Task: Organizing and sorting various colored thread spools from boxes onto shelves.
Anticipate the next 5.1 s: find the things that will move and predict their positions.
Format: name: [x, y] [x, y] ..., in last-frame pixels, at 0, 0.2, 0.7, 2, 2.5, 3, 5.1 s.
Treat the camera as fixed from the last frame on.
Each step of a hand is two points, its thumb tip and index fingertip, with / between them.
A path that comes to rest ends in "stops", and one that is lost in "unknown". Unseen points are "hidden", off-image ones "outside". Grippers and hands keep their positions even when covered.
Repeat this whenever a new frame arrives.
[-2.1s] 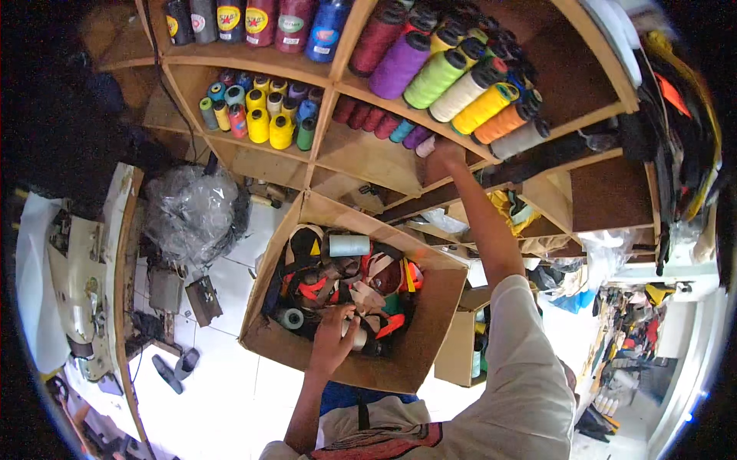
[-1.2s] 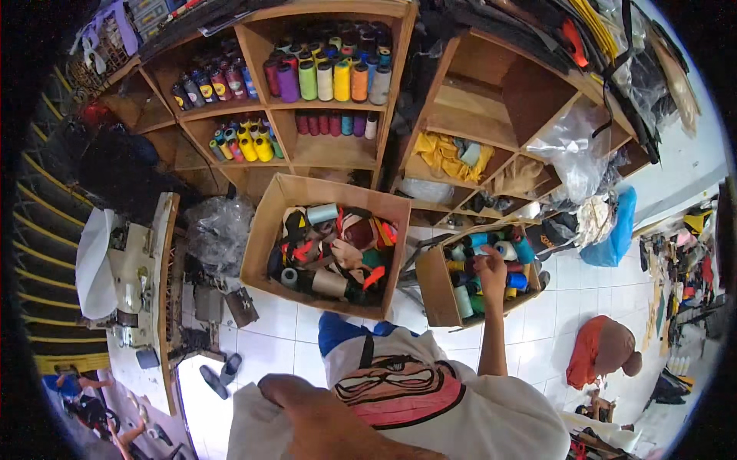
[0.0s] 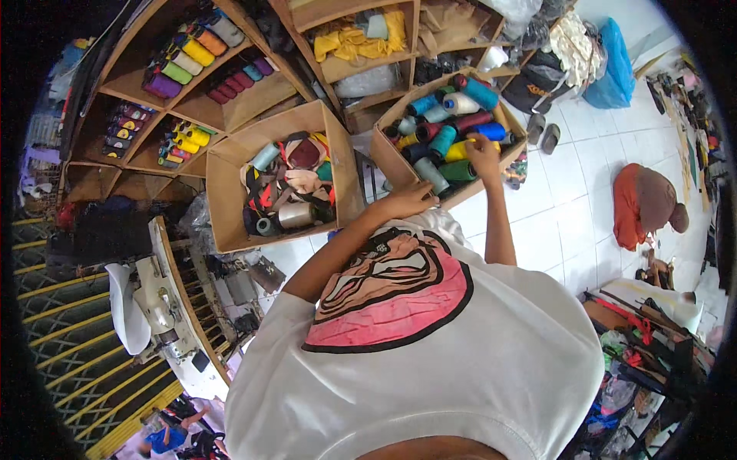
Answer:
maroon thread spool: [463, 83] [463, 83] [463, 83] [463, 83] [463, 83] [476, 85] [492, 89]
maroon thread spool: [472, 121] [472, 121] [472, 121] [472, 121] [472, 121] [472, 121] [472, 83]
royal blue thread spool: [488, 132] [488, 132] [488, 132] [482, 151] [454, 127] [454, 134] [454, 134]
teal blue thread spool: [479, 93] [479, 93] [479, 93] [479, 93] [479, 93] [467, 99] [473, 129]
left hand: [439, 199]/[431, 181] [434, 200]/[426, 184] [421, 166]/[417, 140] [411, 128]/[401, 117] [419, 152]/[418, 125] [416, 144]/[416, 123] [396, 164]/[399, 155]
right hand: [465, 141]/[469, 132] [426, 161]/[431, 137] [439, 175]/[439, 155] [479, 145]/[491, 134] [458, 144]/[465, 124] [468, 107]/[472, 85] [483, 76]/[493, 65]

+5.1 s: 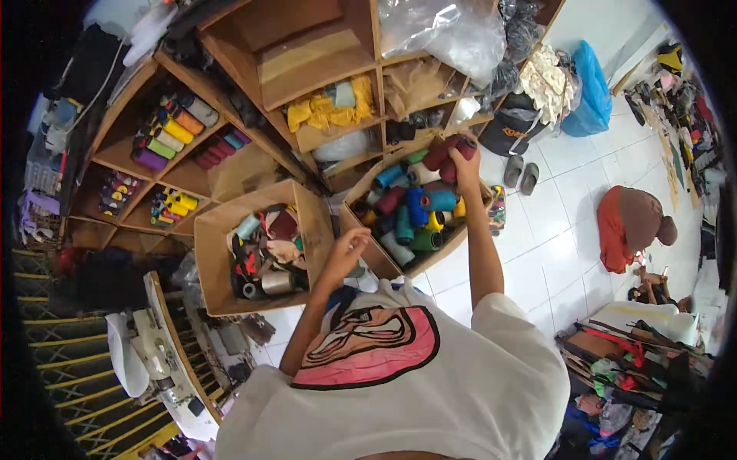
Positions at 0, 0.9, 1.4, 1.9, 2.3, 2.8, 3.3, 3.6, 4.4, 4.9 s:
maroon thread spool: [457, 159] [346, 252] [286, 230] [229, 199] [232, 149] [236, 159] [227, 156] [205, 170] stops
maroon thread spool: [438, 154] [322, 282] [259, 283] [201, 279] [195, 281] [206, 298] [198, 292] [183, 286] [196, 179] [222, 164]
left hand: [366, 240]/[369, 230] [333, 263]/[344, 249] [282, 265]/[284, 246] [234, 276]/[229, 261] [228, 286]/[219, 276] [234, 307]/[228, 296] [232, 299]/[221, 289] [209, 286]/[211, 281] [198, 252]/[192, 244] [201, 268]/[203, 262]
right hand: [449, 145]/[459, 131] [331, 234]/[325, 226] [295, 248]/[293, 235] [232, 202]/[235, 193] [230, 159]/[236, 146] [242, 162]/[244, 159] [231, 166]/[232, 161] [199, 210]/[195, 207] [213, 187]/[219, 174] [234, 170]/[242, 154]

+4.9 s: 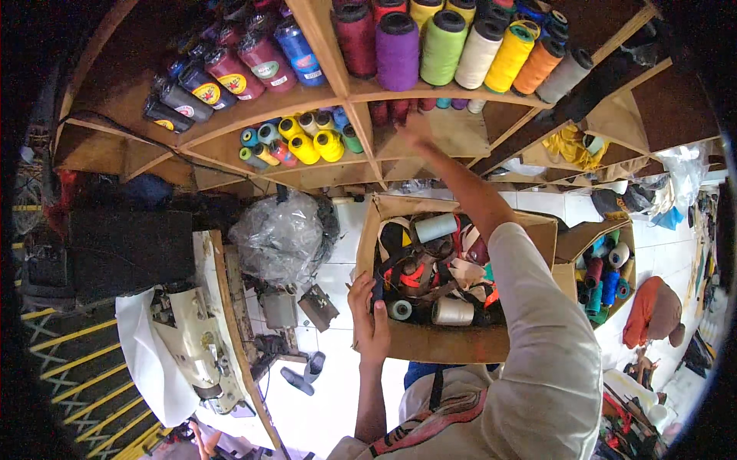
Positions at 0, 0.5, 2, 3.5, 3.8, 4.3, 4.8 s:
maroon thread spool: [398, 113] [393, 114] [439, 129] stops
dark burgundy thread spool: hidden hidden [612, 287] [617, 254] [600, 260] stops
left hand: [379, 296]/[370, 277] [388, 298]/[385, 283] unknown
right hand: [392, 123]/[408, 106] [391, 125]/[405, 107] [609, 333]/[612, 316] [583, 353]/[587, 342] [578, 355]/[584, 340] [579, 349]/[584, 337] [587, 350]/[589, 338]

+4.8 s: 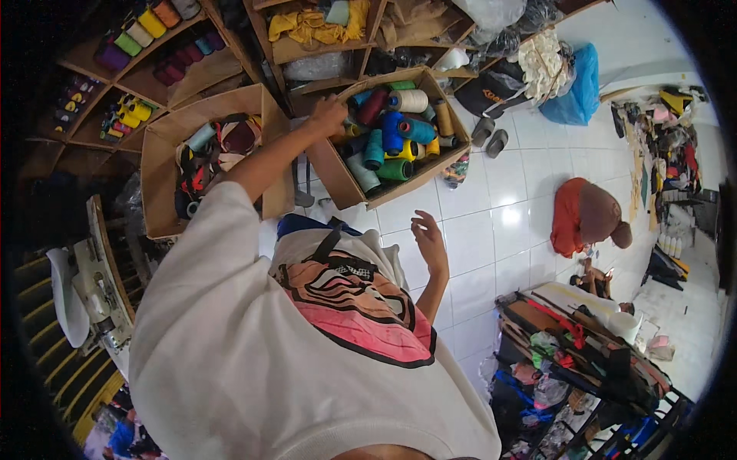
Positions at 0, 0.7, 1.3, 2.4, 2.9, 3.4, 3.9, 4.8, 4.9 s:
crimson thread spool: hidden [306, 171] [284, 178] [294, 184] [291, 198] [295, 191] [367, 203] [275, 196] [268, 201]
grey thread spool: hidden hidden hidden hidden hidden [454, 146] [402, 165] [266, 178] [264, 192]
dark navy thread spool: hidden hidden [358, 117] [339, 137] [339, 137] [339, 137] [339, 137] hidden hidden
left hand: [333, 124]/[333, 114] [303, 181]/[308, 177] [292, 168]/[294, 171] [304, 177]/[305, 181] [301, 188]/[301, 193] [307, 183]/[306, 186] [369, 213]/[375, 184] [284, 193]/[288, 178] [278, 198]/[281, 183]
right hand: [413, 221]/[416, 208] [373, 189]/[370, 174] [358, 124]/[362, 109] [421, 140]/[431, 133] [430, 130]/[444, 128] [454, 147]/[463, 142] [422, 157]/[433, 132] [323, 189]/[311, 168] [295, 197]/[285, 176]

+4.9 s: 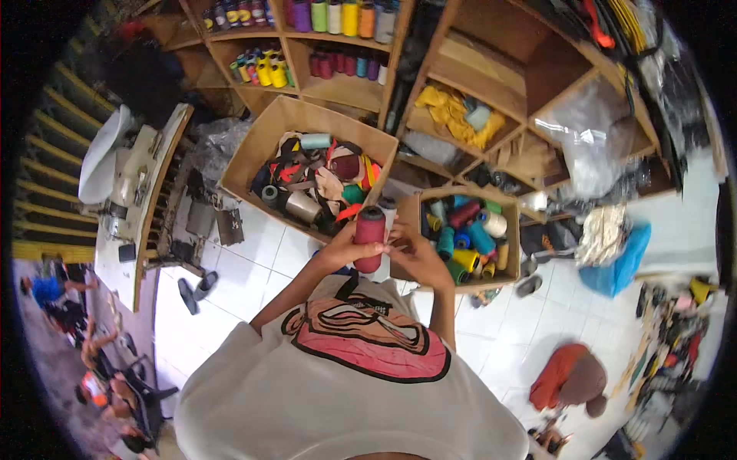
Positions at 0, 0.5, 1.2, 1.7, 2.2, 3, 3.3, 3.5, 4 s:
crimson thread spool: [368, 239] [317, 217] [279, 164] [266, 177] [270, 182] [273, 148] [296, 116] [307, 109] [369, 83]
grey thread spool: [385, 236] [320, 191] [338, 84] [350, 82] [365, 77] [336, 65] stops
left hand: [380, 244]/[385, 233] [319, 216]/[326, 195] [281, 160]/[286, 152] [273, 179]/[271, 167] [277, 184]/[278, 171] [279, 145]/[279, 138] [302, 115]/[297, 105] [309, 109]/[306, 93] [322, 121]/[316, 104]
right hand: [386, 250]/[386, 228] [338, 224]/[336, 207] [338, 96]/[348, 91] [345, 85]/[355, 80] [372, 79]/[376, 79] [306, 115]/[305, 105] [293, 136]/[298, 123] [303, 122]/[307, 100] [357, 81]/[368, 82]

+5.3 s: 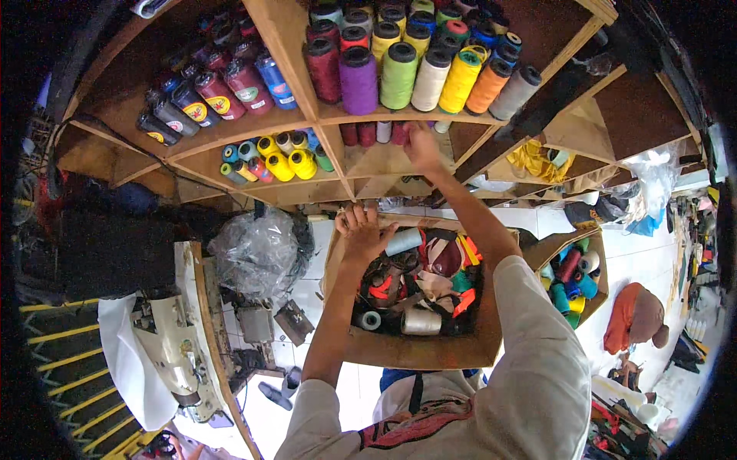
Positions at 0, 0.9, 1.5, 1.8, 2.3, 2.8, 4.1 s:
teal blue thread spool: [586, 285] [586, 285] [586, 285] [586, 285] [586, 285] hidden [563, 277]
left hand: [396, 223]/[370, 199] [392, 223]/[373, 198] [388, 224]/[370, 199] [376, 230]/[354, 206] [372, 221]/[358, 199] [384, 243]/[367, 215] [537, 307]/[542, 293]
right hand: [403, 133]/[410, 119] [378, 122]/[381, 103] [378, 127]/[382, 108] [388, 138]/[393, 128] [481, 186]/[477, 173] [583, 287]/[584, 277] [561, 290]/[577, 273]

